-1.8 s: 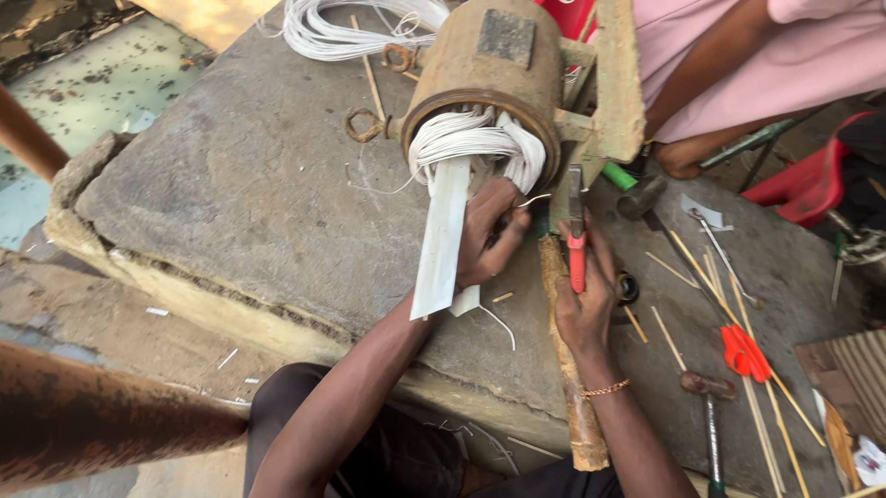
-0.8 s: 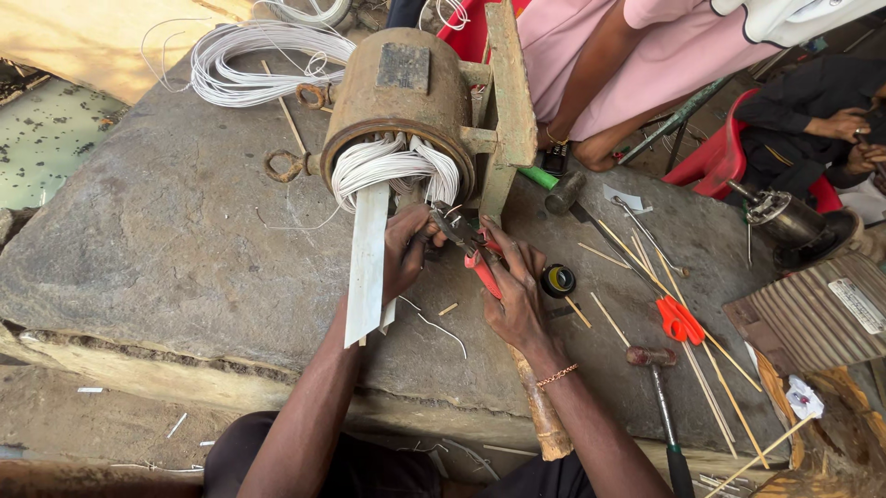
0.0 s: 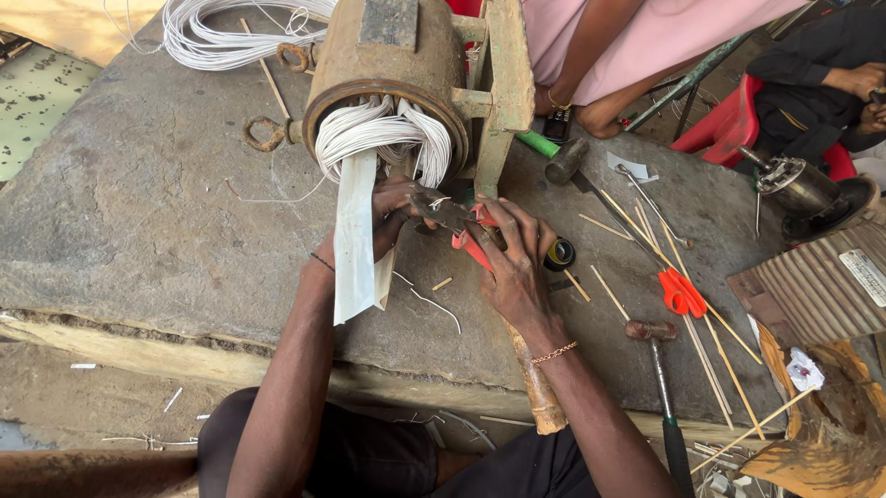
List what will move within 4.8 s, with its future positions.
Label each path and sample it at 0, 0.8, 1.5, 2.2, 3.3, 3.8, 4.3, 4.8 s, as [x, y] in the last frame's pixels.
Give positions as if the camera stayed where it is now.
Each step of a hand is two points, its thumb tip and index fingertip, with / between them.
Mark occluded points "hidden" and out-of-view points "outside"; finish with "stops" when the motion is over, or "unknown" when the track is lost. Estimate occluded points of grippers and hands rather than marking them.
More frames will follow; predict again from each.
red-handled pliers: [465, 227] [488, 194] [482, 206] [498, 226] [542, 260] stops
white winding wire lead: [435, 202] [422, 185] [419, 184] [439, 179] [430, 208] [428, 210] [435, 210] [439, 210]
left hand: [412, 213]/[426, 213] [450, 181]/[410, 211] [416, 187]/[417, 199] [433, 189]/[440, 184] [429, 212]/[421, 207] [425, 212]/[415, 210] [424, 209]/[414, 206] [434, 220]/[425, 206]
right hand: [489, 261]/[469, 222] [491, 244]/[475, 199] [491, 251]/[475, 204] [496, 263]/[500, 231] [440, 219]/[431, 215] [443, 220]/[436, 217] [448, 214]/[440, 210] [453, 209]/[446, 208]

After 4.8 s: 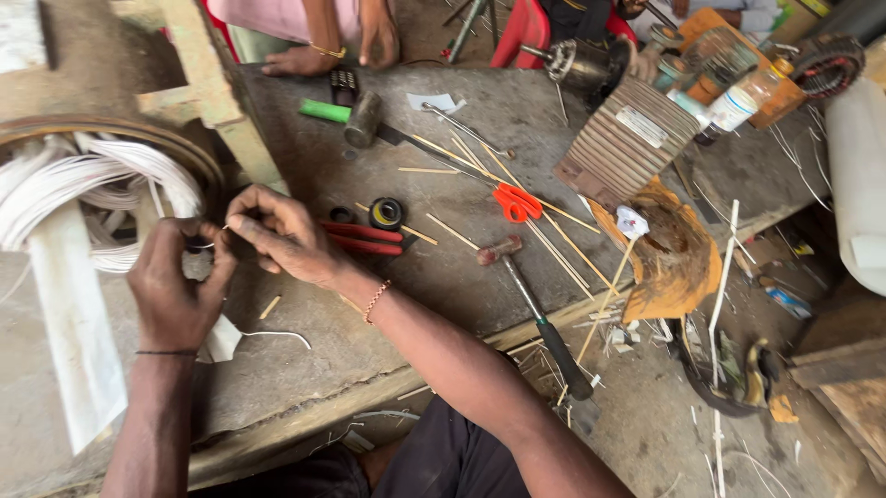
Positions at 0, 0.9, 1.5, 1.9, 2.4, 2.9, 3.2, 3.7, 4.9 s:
left hand: [223, 243]/[203, 233] [211, 241]/[205, 243] [211, 247]/[198, 244] [219, 251]/[197, 240] [215, 253]/[205, 239] [219, 250]/[202, 240] [218, 250]/[195, 245] [188, 239]/[180, 241] [226, 256]/[200, 248]
right hand: [235, 223]/[233, 224] [228, 240]/[225, 238] [233, 240]/[234, 237] [230, 239]/[239, 235] [235, 236]/[243, 232] [234, 238]/[242, 234] [238, 237]/[244, 233] [247, 229]/[252, 225] [240, 244]/[246, 238]

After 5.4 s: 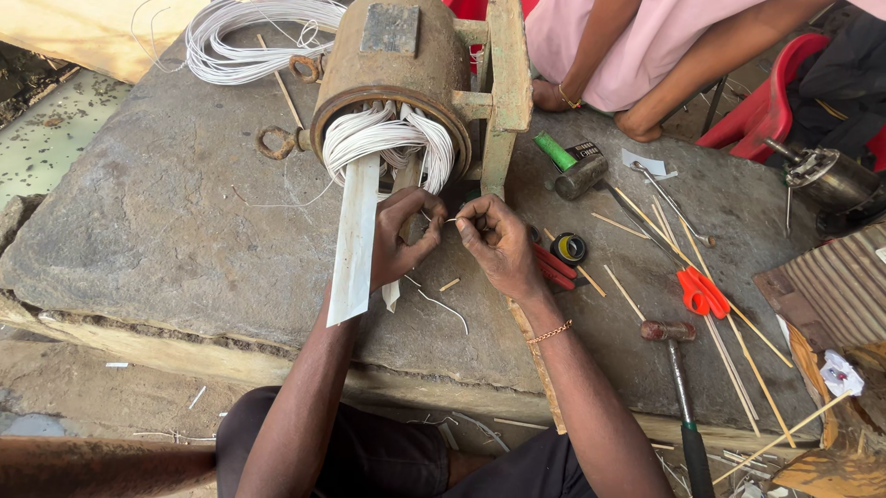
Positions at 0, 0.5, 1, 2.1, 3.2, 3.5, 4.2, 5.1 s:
white winding wire lead: [450, 220] [443, 223] [448, 212] [406, 166] [413, 217] [424, 210] [407, 222] hidden
white winding wire lead: [298, 205] [298, 205] [298, 205] [353, 209] [376, 212] [376, 215] [392, 219] hidden
left hand: [437, 235]/[436, 215] [435, 221]/[427, 207] [425, 291]/[422, 285] [359, 219]/[367, 205] [382, 223]/[388, 221] [377, 229]/[385, 230] [376, 249]/[393, 228] [405, 234]/[391, 199]
right hand: [459, 225]/[463, 222] [453, 226]/[457, 223] [467, 209]/[467, 204] [412, 188]/[407, 158] [402, 226]/[391, 211] [413, 231]/[401, 224] [406, 226]/[421, 229] [405, 216]/[392, 169]

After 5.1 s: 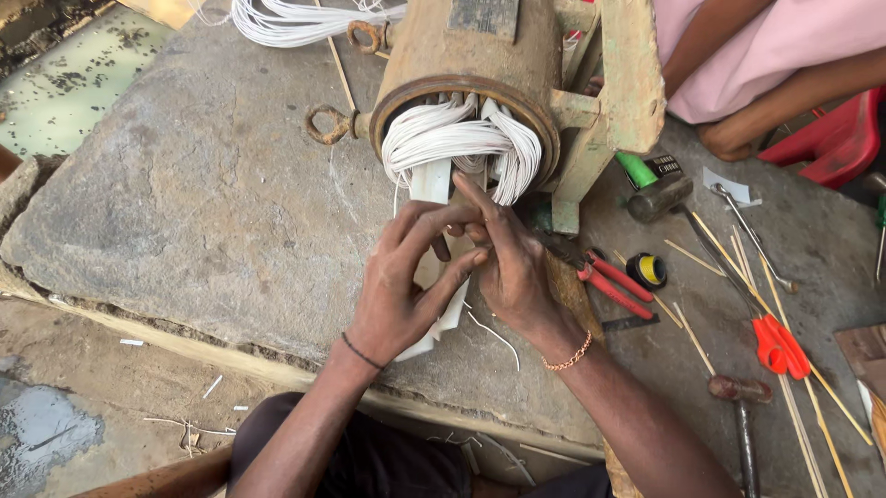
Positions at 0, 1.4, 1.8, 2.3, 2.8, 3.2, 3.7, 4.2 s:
white winding wire lead: hidden [475, 205] [473, 221] [486, 233] [486, 229] [479, 226] [462, 220] hidden
white winding wire lead: hidden [426, 231] [449, 231] [444, 241] [453, 237] [439, 237] [450, 219] hidden
left hand: [475, 257]/[464, 215] [452, 218]/[448, 195] [464, 253]/[461, 228] [466, 244]/[455, 217] [467, 250]/[466, 227] [463, 236]/[455, 218] [448, 228]/[448, 216] [446, 240]/[449, 226]
right hand: [471, 230]/[466, 176] [482, 209]/[484, 201] [483, 220]/[480, 205] [480, 238]/[474, 215] [489, 229]/[492, 217] [483, 226]/[486, 214] [472, 219]/[473, 208] [469, 225]/[468, 217]

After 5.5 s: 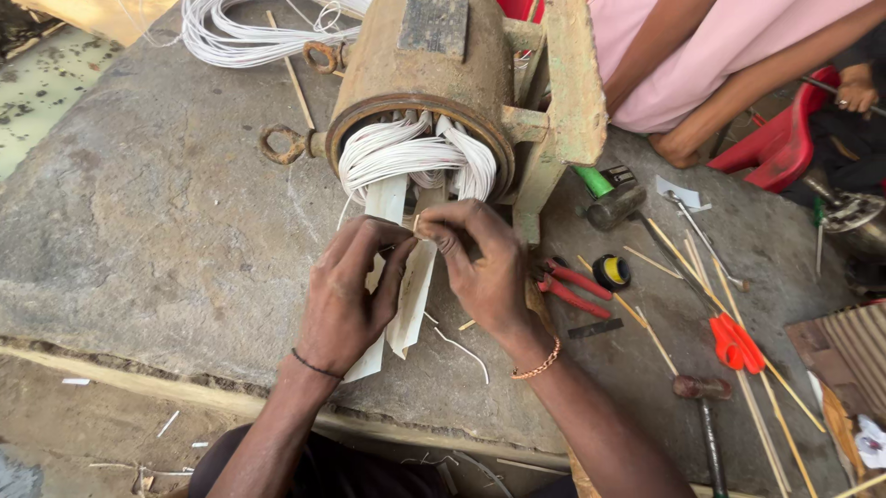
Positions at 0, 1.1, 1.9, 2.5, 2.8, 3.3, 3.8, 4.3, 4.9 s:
white winding wire lead: [417, 223] hidden [430, 238] [427, 238] [425, 238] [422, 237] hidden hidden [414, 230]
left hand: [404, 251]/[401, 236] [383, 250]/[393, 231] [386, 251]/[407, 236] [377, 245]/[393, 224] [378, 254]/[398, 229] [386, 247]/[395, 238] [384, 239]/[388, 236] [385, 250]/[394, 236] [389, 230]/[387, 230]
right hand: [422, 228]/[427, 216] [410, 237]/[408, 216] [419, 251]/[419, 240] [410, 246]/[407, 215] [436, 232]/[421, 220] [433, 229]/[431, 205] [408, 242]/[406, 220] [430, 243]/[412, 224] [407, 232]/[415, 217]

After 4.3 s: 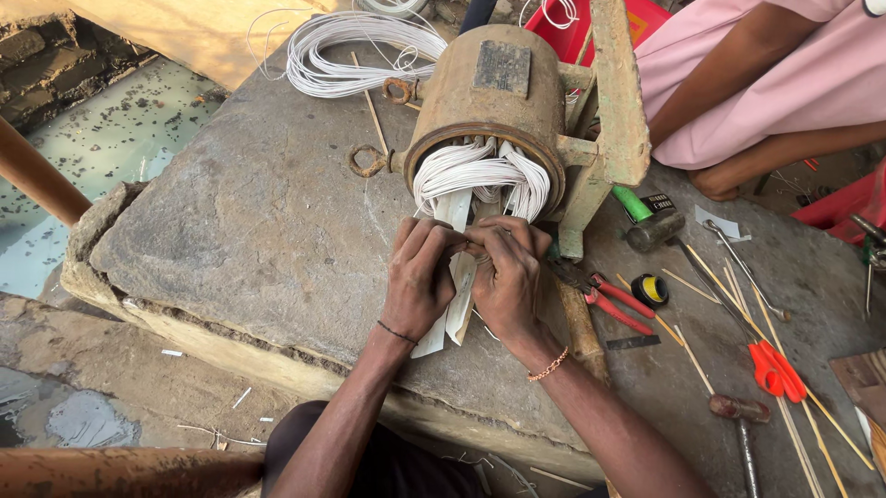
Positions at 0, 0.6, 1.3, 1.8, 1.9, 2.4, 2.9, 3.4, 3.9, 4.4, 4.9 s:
red-handled pliers: [595, 288] [595, 288] [595, 288] [595, 288] [595, 288] [594, 292] [582, 276] [691, 366] [587, 335] [527, 259] [527, 259]
white winding wire lead: hidden [474, 236] [481, 240] [485, 243] [486, 244] hidden hidden hidden [484, 206] hidden hidden
white winding wire lead: hidden [461, 237] [467, 240] [472, 242] [472, 243] hidden hidden hidden [466, 200] hidden hidden
left hand: [447, 253]/[457, 241] [453, 236]/[452, 235] [452, 233]/[455, 232] [457, 255]/[470, 241] [459, 246]/[464, 238] [459, 267]/[475, 242] [440, 244]/[474, 223] [454, 197]/[484, 187] [453, 207]/[469, 189] [441, 202]/[467, 185] [449, 197]/[468, 188]
right hand: [485, 250]/[471, 232] [467, 239]/[477, 225] [474, 231]/[475, 231] [477, 238]/[476, 240] [503, 238]/[503, 225] [619, 327]/[623, 301] [610, 306]/[612, 299] [655, 424]/[642, 420] [575, 368]/[591, 313] [536, 302]/[540, 257] [540, 295]/[541, 251]

